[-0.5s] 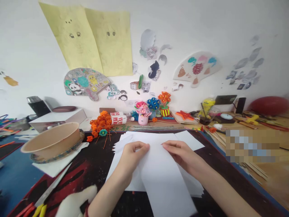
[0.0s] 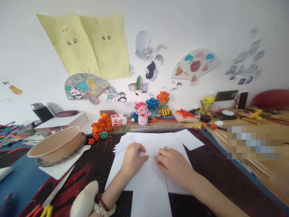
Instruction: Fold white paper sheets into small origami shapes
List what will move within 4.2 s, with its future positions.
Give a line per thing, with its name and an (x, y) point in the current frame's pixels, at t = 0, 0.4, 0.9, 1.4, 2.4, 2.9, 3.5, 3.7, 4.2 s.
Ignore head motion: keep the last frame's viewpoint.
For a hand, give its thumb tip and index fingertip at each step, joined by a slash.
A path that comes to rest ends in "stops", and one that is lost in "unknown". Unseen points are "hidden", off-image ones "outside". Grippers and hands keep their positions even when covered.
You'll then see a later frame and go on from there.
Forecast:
folded white paper sheet: (150, 181) (151, 184) (154, 186) (153, 188) (154, 181) (155, 181) (155, 184) stops
left hand: (146, 157)/(146, 155) (153, 159)/(150, 163) (151, 163)/(149, 162) (139, 166)/(137, 166) (140, 164)/(140, 171) (141, 163)/(142, 166) stops
right hand: (159, 163)/(158, 164) (162, 162)/(159, 166) (165, 165)/(158, 169) (167, 167)/(160, 171) (148, 160)/(155, 163) (151, 161)/(153, 162) (154, 162)/(155, 161) unknown

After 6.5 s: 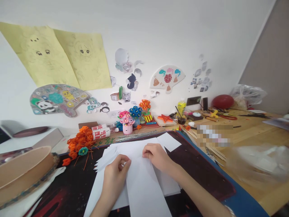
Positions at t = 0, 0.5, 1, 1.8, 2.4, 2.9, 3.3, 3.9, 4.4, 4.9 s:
folded white paper sheet: (143, 184) (144, 182) (141, 175) (148, 175) (142, 171) (142, 172) (143, 172) (144, 173) (141, 182) (139, 177)
left hand: (130, 161)/(129, 164) (131, 160)/(126, 168) (130, 158)/(125, 166) (134, 160)/(127, 171) (130, 158)/(129, 161) (135, 165)/(133, 149) (129, 157)/(134, 156) (125, 158)/(125, 149) (126, 166)/(130, 164) (130, 169)/(135, 173)
right hand: (145, 155)/(143, 160) (144, 148)/(143, 149) (141, 148)/(149, 153) (144, 142)/(144, 147) (143, 153)/(147, 156) (145, 145)/(141, 147) (143, 150)/(137, 152) (142, 151)/(139, 157) (135, 162)/(144, 164) (140, 163)/(138, 170)

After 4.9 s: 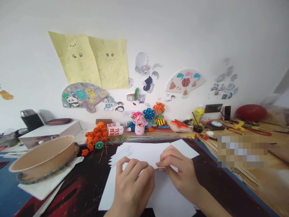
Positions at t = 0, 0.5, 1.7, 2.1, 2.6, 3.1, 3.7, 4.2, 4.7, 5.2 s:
folded white paper sheet: (158, 178) (159, 163) (158, 186) (158, 188) (149, 178) (155, 177) (162, 179) (159, 150) (164, 166) (160, 192)
left hand: (149, 168)/(154, 173) (139, 161)/(145, 165) (150, 164)/(149, 174) (149, 166)/(149, 175) (136, 154)/(135, 162) (139, 155)/(139, 154) (150, 164)/(149, 151) (158, 188)/(160, 153) (146, 166)/(149, 151) (147, 171)/(150, 176)
right hand: (159, 164)/(158, 170) (173, 149)/(176, 156) (154, 166)/(153, 169) (156, 168)/(156, 169) (163, 153)/(164, 157) (155, 155)/(158, 156) (159, 150)/(159, 150) (165, 143)/(163, 143) (164, 152)/(164, 155) (154, 170)/(153, 176)

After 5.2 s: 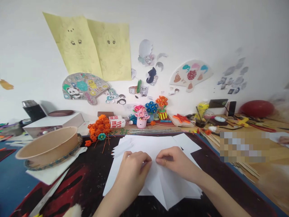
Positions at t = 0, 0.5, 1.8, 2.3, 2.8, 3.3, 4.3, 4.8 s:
folded white paper sheet: (163, 182) (162, 186) (163, 181) (154, 169) (152, 169) (149, 165) (149, 161) (148, 160)
left hand: (149, 162)/(152, 167) (152, 164)/(155, 168) (151, 159)/(150, 165) (140, 164)/(139, 170) (141, 167)/(137, 170) (138, 164)/(135, 167) (140, 154)/(136, 163) (136, 160)/(134, 169)
right hand: (157, 162)/(156, 167) (156, 163)/(156, 169) (157, 155)/(157, 162) (152, 158)/(150, 147) (153, 157)/(151, 146) (152, 159)/(150, 147) (154, 158)/(151, 146) (154, 158)/(151, 145)

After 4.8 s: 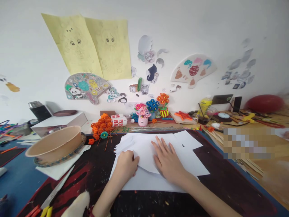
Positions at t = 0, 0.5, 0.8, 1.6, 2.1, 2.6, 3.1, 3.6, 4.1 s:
folded white paper sheet: (149, 157) (148, 156) (149, 156) (150, 150) (149, 151) (149, 152) (149, 152) stops
left hand: (137, 157)/(135, 166) (141, 154)/(139, 165) (140, 155)/(138, 161) (142, 149)/(142, 153) (142, 148)/(141, 154) (141, 151)/(140, 155) (141, 151)/(140, 157) (140, 154)/(139, 158) (138, 155)/(137, 160)
right hand: (155, 155)/(152, 143) (157, 155)/(160, 163) (156, 157)/(159, 162) (158, 147)/(158, 152) (155, 151)/(157, 154) (155, 152)/(157, 153) (155, 156)/(163, 162) (158, 162)/(166, 165) (158, 162)/(165, 166)

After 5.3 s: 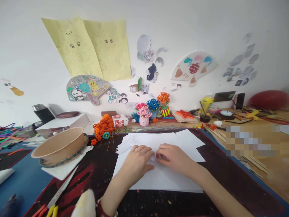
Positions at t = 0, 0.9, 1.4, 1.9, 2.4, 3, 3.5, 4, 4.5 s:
folded white paper sheet: (154, 158) (159, 170) (160, 173) (158, 174) (159, 171) (158, 174) (143, 167) (139, 157) (150, 156)
left hand: (152, 166)/(156, 156) (156, 149)/(159, 156) (159, 154)/(157, 160) (162, 156)/(161, 164) (162, 153)/(160, 160) (161, 155)/(158, 163) (151, 145)/(149, 150) (139, 138)/(142, 134) (145, 140)/(150, 137)
right hand: (158, 159)/(160, 161) (160, 153)/(163, 160) (160, 156)/(160, 162) (161, 160)/(163, 166) (161, 154)/(165, 161) (160, 162)/(169, 169) (170, 142)/(169, 145) (147, 171)/(143, 160) (154, 159)/(159, 161)

